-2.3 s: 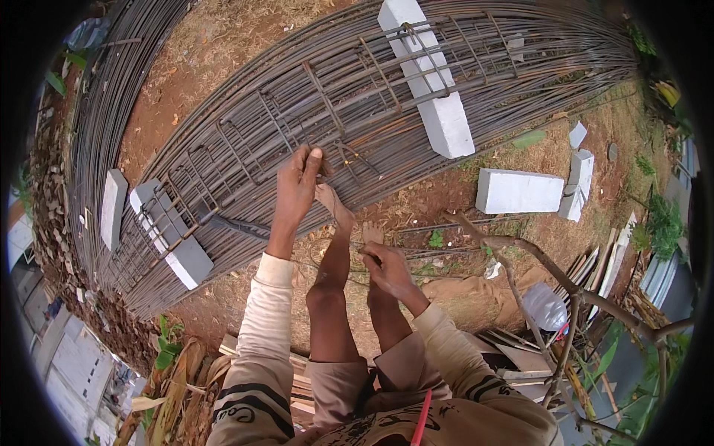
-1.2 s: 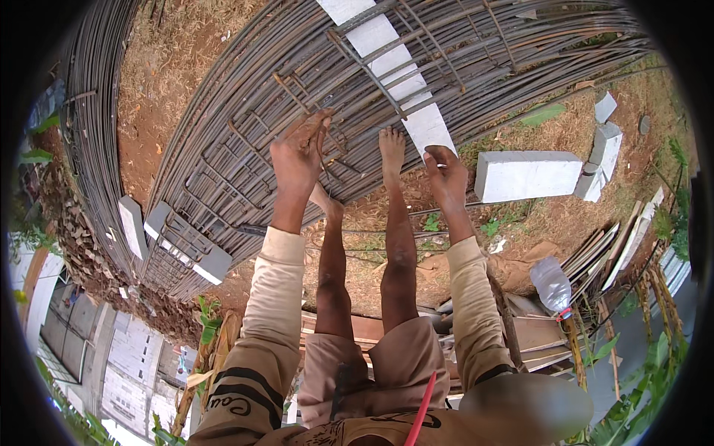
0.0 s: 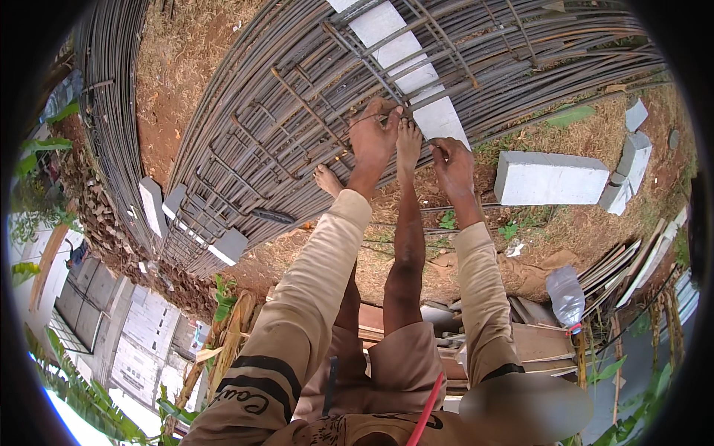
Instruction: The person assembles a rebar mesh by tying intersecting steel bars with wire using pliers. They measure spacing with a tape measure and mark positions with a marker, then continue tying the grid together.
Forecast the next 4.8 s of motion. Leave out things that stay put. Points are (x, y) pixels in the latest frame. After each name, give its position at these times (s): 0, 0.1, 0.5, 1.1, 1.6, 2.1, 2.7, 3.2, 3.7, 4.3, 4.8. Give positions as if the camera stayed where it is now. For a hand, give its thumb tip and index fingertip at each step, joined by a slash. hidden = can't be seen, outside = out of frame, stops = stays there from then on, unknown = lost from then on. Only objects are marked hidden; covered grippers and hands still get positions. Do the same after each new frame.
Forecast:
thin tie wire: (415, 128) (419, 131) (418, 98) (423, 94) (425, 95) (432, 105) (408, 117) (414, 125) (421, 126) (418, 119) (412, 119)
left hand: (399, 110)/(393, 108) (402, 110)/(391, 108) (420, 119)/(402, 101) (419, 104)/(406, 97) (420, 109)/(406, 98) (418, 114)/(404, 103) (401, 133)/(403, 112) (405, 132)/(400, 116) (414, 127)/(409, 126) (420, 123)/(415, 120) (403, 153)/(399, 143)
right hand: (435, 146)/(435, 140) (439, 153)/(435, 146) (433, 82)/(433, 76) (438, 88)/(437, 75) (438, 90)/(447, 80) (449, 109)/(453, 99) (408, 120)/(417, 130) (420, 121)/(414, 125) (427, 128)/(418, 126) (423, 129)/(421, 122) (432, 120)/(422, 120)

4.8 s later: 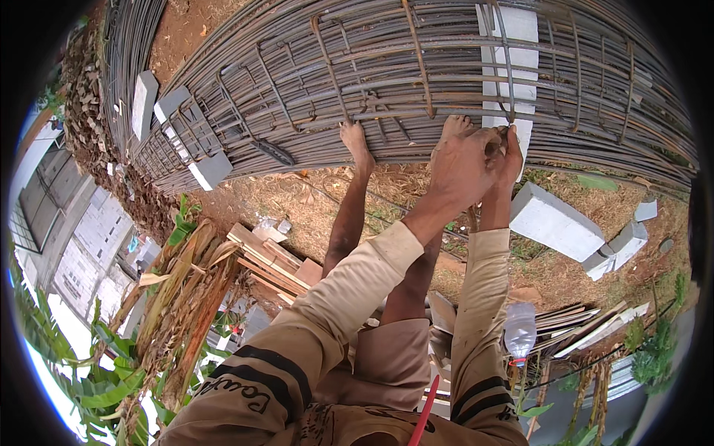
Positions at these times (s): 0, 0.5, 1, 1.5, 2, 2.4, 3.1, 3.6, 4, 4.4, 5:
pliers with black and yellow handles: (385, 118) (385, 118) (383, 130) (483, 208) (513, 179) (516, 175) (533, 171) (536, 172) (529, 183) (530, 171) (528, 172)
left hand: (498, 152)/(494, 140) (380, 182)/(384, 177) (361, 177)/(370, 176) (466, 132)/(477, 144) (509, 168)/(502, 169) (510, 173)/(502, 170) (532, 152)/(537, 165) (539, 144)/(546, 152) (529, 136)/(529, 155) (531, 130)/(533, 154) (539, 151)/(531, 159)
right hand: (512, 131)/(501, 126) (383, 142)/(392, 128) (384, 138)/(392, 124) (481, 238)/(489, 228) (492, 209)/(498, 196) (498, 209)/(504, 191) (529, 197)/(539, 188) (530, 193)/(532, 197) (520, 209)/(528, 196) (533, 194)/(542, 186) (521, 200)/(520, 200)

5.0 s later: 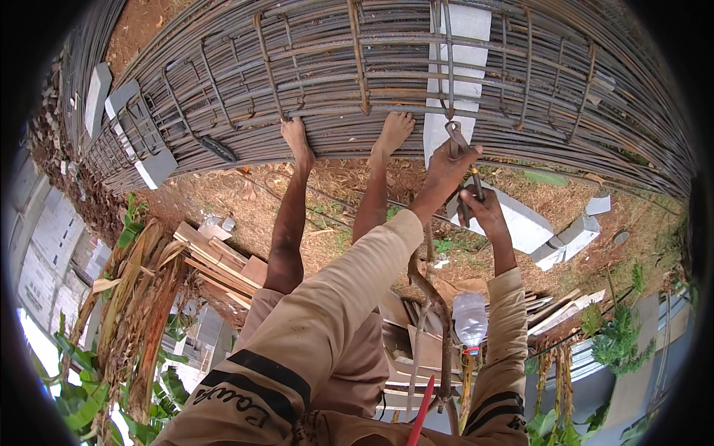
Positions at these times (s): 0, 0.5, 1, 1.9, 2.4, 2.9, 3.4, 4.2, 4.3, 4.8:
pliers with black and yellow handles: (465, 167) (470, 167) (473, 164) (474, 171) (470, 164) (471, 171) (474, 182) (469, 179) (480, 181) (474, 165)
left hand: (480, 147)/(472, 154) (477, 139)/(482, 152) (479, 137)/(482, 154) (474, 129)/(472, 150) (477, 135)/(472, 148) (472, 138)/(468, 157) (458, 156)/(441, 161) (409, 145)/(412, 147) (413, 144)/(417, 144) (421, 140)/(425, 140)
right hand: (460, 195)/(459, 195) (476, 206)/(486, 191) (477, 198)/(493, 178) (460, 201)/(458, 196) (457, 194)/(465, 190) (458, 197)/(468, 188) (466, 201)/(447, 206) (435, 207)/(436, 199) (441, 215)/(442, 205) (461, 199)/(460, 187)

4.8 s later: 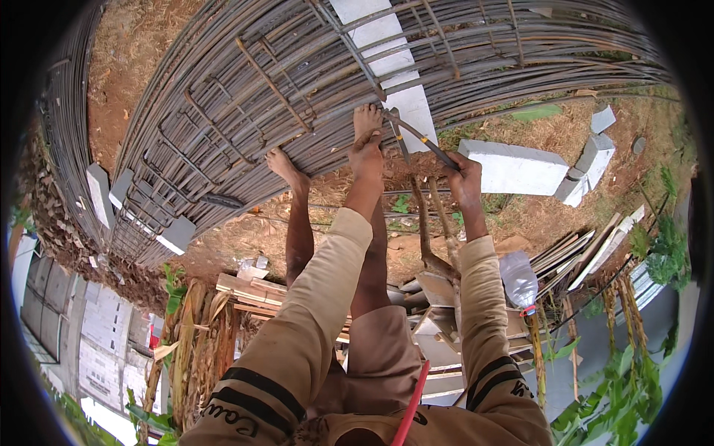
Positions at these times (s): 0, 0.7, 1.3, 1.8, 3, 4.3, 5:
pliers with black and yellow handles: (414, 138) (417, 128) (450, 128) stops
thin tie wire: (382, 139) (401, 134) (438, 109) (433, 91) (460, 74) (449, 69) (463, 79)
left hand: (380, 130)/(386, 128) (400, 137)/(405, 138) (425, 98)/(417, 92) (422, 74)/(409, 64) (452, 92)/(454, 78) (454, 84)/(434, 62) (458, 84)/(451, 64)
right hand: (445, 170)/(440, 158) (431, 134)/(442, 124) (459, 123)/(456, 124) (450, 107)/(452, 104) (471, 68)/(471, 55) (455, 65)/(456, 57) (475, 95)/(473, 78)

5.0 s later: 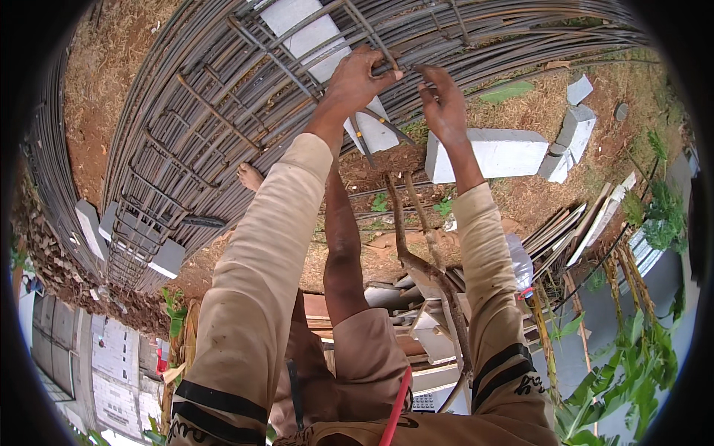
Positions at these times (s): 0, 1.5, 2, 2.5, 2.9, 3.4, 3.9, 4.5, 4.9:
pliers with black and yellow handles: (370, 126) (370, 126) (370, 126) (369, 127) (382, 142) (449, 136) (447, 120) stops
thin tie wire: (408, 70) (399, 70) (391, 78) (393, 61) (394, 65) (394, 66) stops
left hand: (403, 76)/(394, 56) (402, 68)/(387, 62) (393, 74)/(385, 63) (403, 60)/(378, 70) (400, 60)/(378, 73) (404, 59)/(380, 72) (401, 58)/(376, 69) (403, 57)/(377, 68) (405, 58)/(374, 73)
right hand: (424, 85)/(419, 67) (406, 69)/(402, 77) (397, 88)/(394, 88) (363, 148)/(373, 125) (381, 165)/(385, 146) (434, 173)/(429, 140) (432, 151)/(427, 119) (443, 144)/(430, 115) (444, 143)/(449, 113)

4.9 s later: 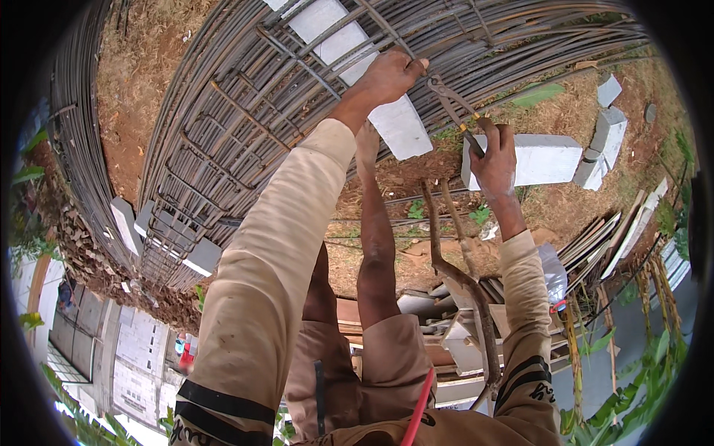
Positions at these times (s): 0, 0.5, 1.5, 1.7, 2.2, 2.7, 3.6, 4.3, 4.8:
pliers with black and yellow handles: (467, 120) (461, 123) (468, 120) (467, 115) (460, 102) (462, 122) (459, 123) (460, 136) (434, 189)
left hand: (432, 62)/(404, 78) (434, 63)/(406, 81) (435, 62)/(406, 73) (430, 61)/(409, 71) (430, 63)/(412, 70) (431, 62)/(408, 67) (425, 65)/(414, 66) (427, 67)/(411, 67) (378, 158)/(373, 140)
right hand: (477, 147)/(480, 116) (470, 139)/(469, 154) (478, 145)/(480, 134) (477, 144)/(479, 129) (470, 115)/(471, 99) (463, 156)/(468, 143) (474, 145)/(467, 160) (481, 157)/(460, 167) (444, 223)/(447, 217)

